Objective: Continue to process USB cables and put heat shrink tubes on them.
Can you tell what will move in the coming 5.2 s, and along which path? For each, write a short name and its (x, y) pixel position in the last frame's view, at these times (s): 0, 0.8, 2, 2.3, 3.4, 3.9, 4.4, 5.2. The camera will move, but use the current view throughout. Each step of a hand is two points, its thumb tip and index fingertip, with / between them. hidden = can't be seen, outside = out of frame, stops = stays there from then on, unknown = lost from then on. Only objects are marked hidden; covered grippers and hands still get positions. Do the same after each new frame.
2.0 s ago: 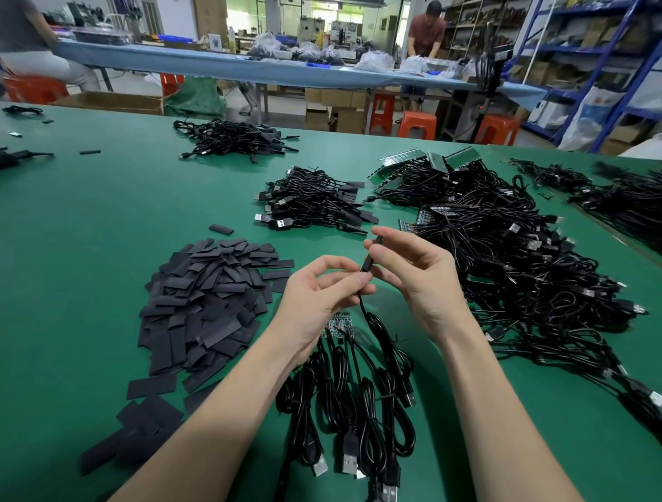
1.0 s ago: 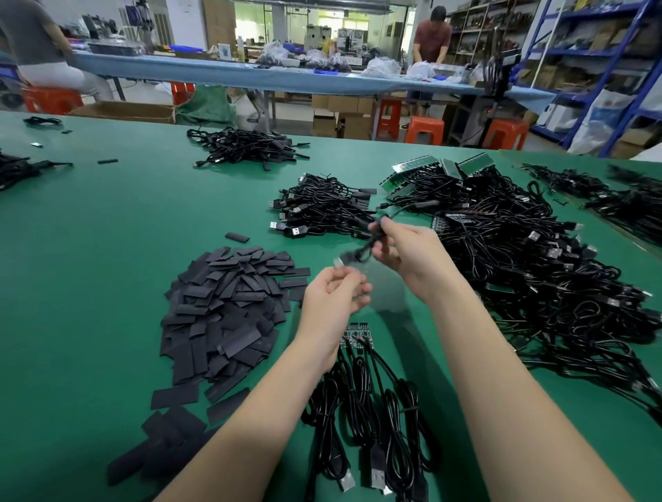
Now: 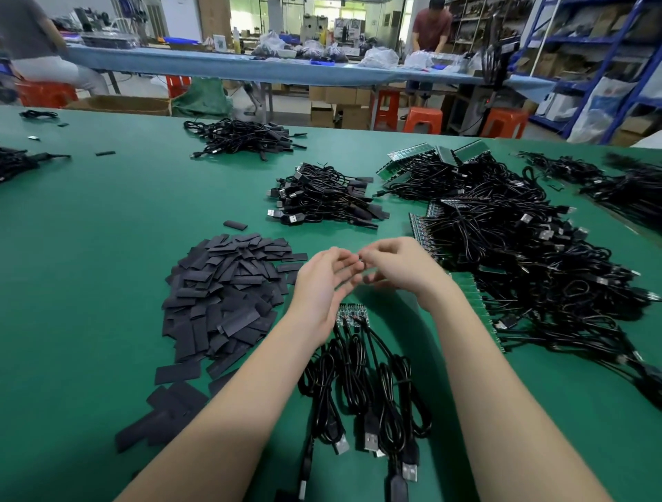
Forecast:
black coiled USB cable: (411, 398) (406, 393) (403, 392) (403, 394) (395, 364) (395, 372) (395, 379) (386, 355)
black coiled USB cable: (390, 414) (381, 412) (380, 411) (380, 413) (406, 410) stops
left hand: (343, 254)/(352, 255) (319, 225)/(334, 249) (353, 229)/(332, 280) (357, 229)/(333, 281) (393, 271)/(386, 266) unknown
right hand: (364, 255)/(356, 262) (358, 296)/(355, 280) (354, 282)/(351, 280) (358, 284)/(353, 279) (382, 246)/(388, 244) (308, 280)/(318, 256) (321, 234)/(320, 240) (391, 238)/(390, 235)

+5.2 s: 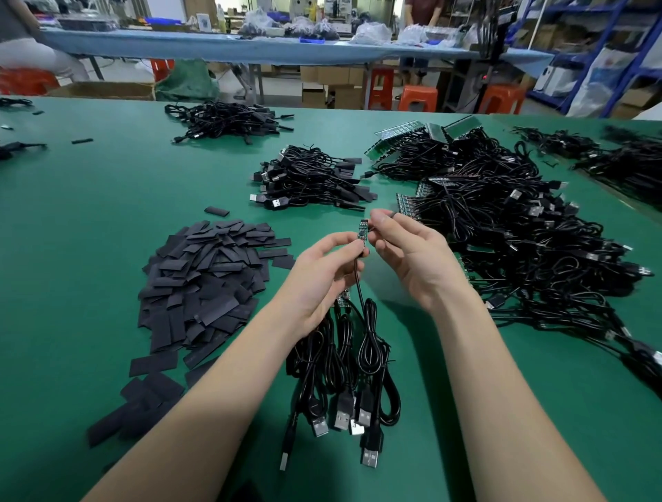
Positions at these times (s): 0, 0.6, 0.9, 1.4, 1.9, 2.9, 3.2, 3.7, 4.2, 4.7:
black coiled USB cable: (369, 340) (368, 340) (368, 342) (360, 353) (359, 350) (358, 350) (363, 334) (363, 338) (366, 333) (366, 331)
black heat shrink tube: (389, 216) (392, 215) (395, 219) (401, 232) (399, 231) (387, 236) (386, 231) (382, 239) (380, 227) (368, 222)
left hand: (361, 245)/(362, 239) (363, 248)/(369, 246) (366, 252)/(372, 248) (378, 265)/(382, 258) (373, 260)/(369, 256) (372, 258)/(366, 251) (370, 253)/(365, 248) (380, 256)/(377, 255) (375, 254)/(371, 246) (368, 248)/(359, 242)
right hand: (373, 219)/(372, 215) (383, 216)/(379, 218) (383, 220)/(381, 223) (397, 233)/(386, 235) (393, 232)/(386, 233) (380, 243)/(371, 243) (375, 231)/(373, 238) (386, 231)/(375, 234) (378, 225)/(373, 212) (365, 223)/(362, 208)

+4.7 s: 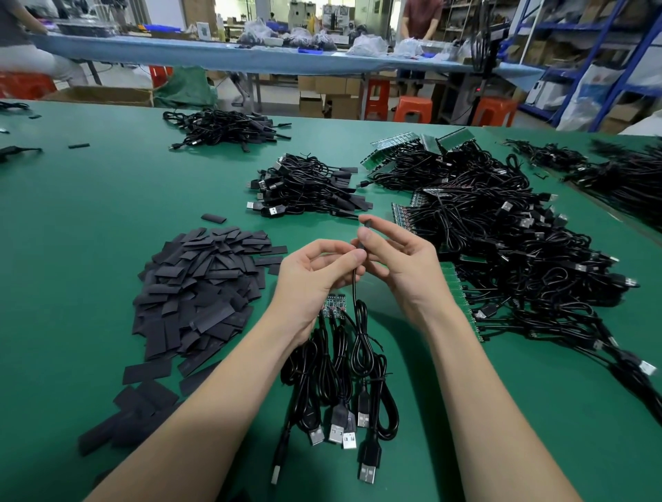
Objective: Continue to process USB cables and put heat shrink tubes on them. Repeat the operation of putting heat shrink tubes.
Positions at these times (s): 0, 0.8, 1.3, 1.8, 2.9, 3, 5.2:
circuit board strip with bunch of USB cables: (322, 373) (322, 373) (322, 373) (322, 373) (322, 371) (321, 373) (325, 349)
black coiled USB cable: (361, 340) (366, 321) (363, 284) (322, 162) hidden hidden hidden
black coiled USB cable: (384, 400) (384, 400) (384, 400) (384, 400) (380, 396) (381, 395) (372, 327)
black heat shrink tube: (364, 232) (380, 227) (407, 204) (358, 156) hidden hidden hidden
left hand: (363, 257)/(355, 251) (371, 258)/(364, 251) (377, 270)/(371, 257) (305, 160)/(317, 155) (336, 244)/(342, 253) (334, 239)/(340, 249) (363, 255)/(360, 248)
right hand: (361, 233)/(358, 218) (379, 217)/(383, 204) (418, 206)/(423, 201) (358, 237)/(348, 255) (331, 297)/(332, 289) (331, 295)/(327, 277) (362, 209)/(368, 206)

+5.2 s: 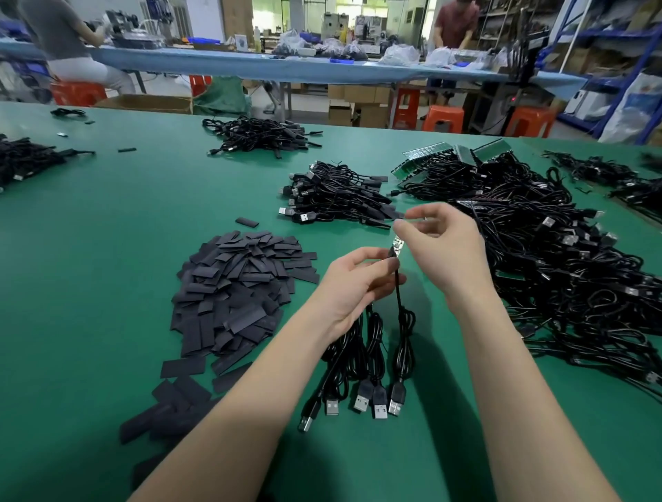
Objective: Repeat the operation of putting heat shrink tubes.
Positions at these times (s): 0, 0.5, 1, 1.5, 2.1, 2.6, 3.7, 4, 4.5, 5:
black coiled USB cable: (403, 340) (403, 340) (402, 341) (398, 340) (396, 345) (394, 351) (393, 350) (393, 351) (394, 351) (393, 344)
black heat shrink tube: hidden hidden hidden (430, 221) (422, 225) (432, 238) (429, 242) (425, 244) (419, 244) (431, 244)
right hand: (397, 219)/(403, 217) (308, 274)/(312, 259) (349, 221)/(357, 226) (415, 233)/(422, 239) (407, 230)/(413, 222) (426, 247)/(421, 237) (424, 252)/(424, 239) (415, 259)/(418, 241) (410, 250)/(413, 242) (422, 248)/(423, 246)

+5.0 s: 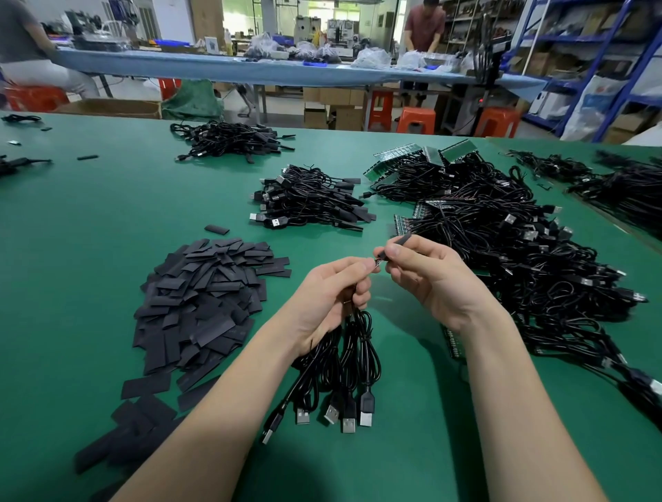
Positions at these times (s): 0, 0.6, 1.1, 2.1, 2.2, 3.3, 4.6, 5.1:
black coiled USB cable: (364, 347) (365, 349) (364, 349) (368, 347) (368, 343) (365, 331) (378, 293) (375, 289)
black heat shrink tube: (396, 245) (391, 244) (385, 250) (382, 247) (379, 240) (369, 237) (398, 210) (392, 204)
left hand: (374, 267)/(377, 272) (369, 263)/(379, 279) (368, 262)/(381, 279) (368, 263)/(382, 275) (367, 259)/(380, 270) (364, 258)/(378, 261) (383, 280)/(381, 268) (378, 274)/(383, 264)
right hand: (388, 250)/(389, 248) (385, 251)/(384, 243) (375, 261)/(373, 252) (377, 255)/(370, 248) (370, 251)/(367, 236) (373, 234)/(373, 214) (413, 214)/(423, 200) (404, 215)/(404, 202)

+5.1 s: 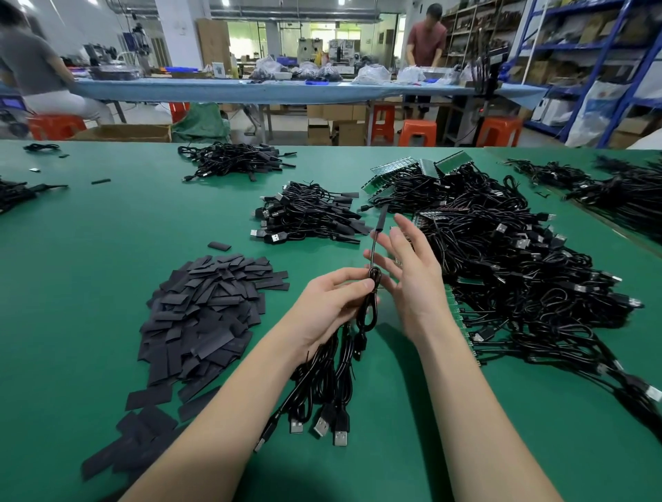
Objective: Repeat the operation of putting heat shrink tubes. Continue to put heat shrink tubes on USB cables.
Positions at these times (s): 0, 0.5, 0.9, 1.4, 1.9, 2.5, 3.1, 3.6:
circuit board strip with bunch of USB cables: (322, 381) (322, 381) (322, 381) (322, 381) (320, 368) (325, 351) (324, 348) (320, 360)
black coiled USB cable: (368, 300) (336, 202) hidden hidden hidden hidden hidden hidden
black coiled USB cable: (344, 375) (344, 375) (344, 375) (344, 375) (345, 372) (351, 353) (352, 347) (361, 335)
black heat shrink tube: (382, 218) (373, 182) hidden hidden hidden hidden hidden hidden
left hand: (371, 285)/(376, 276) (336, 210)/(340, 207) (292, 192)/(300, 190) (333, 226)/(335, 232) (327, 266)/(329, 275) (341, 270)/(345, 268) (341, 265)/(352, 274) (344, 258)/(346, 260)
right hand: (394, 228)/(394, 216) (378, 254)/(373, 255) (368, 258)/(362, 261) (360, 266)/(354, 270) (330, 308)/(335, 300) (336, 280)/(342, 276) (336, 273)/(331, 274) (358, 257)/(362, 257)

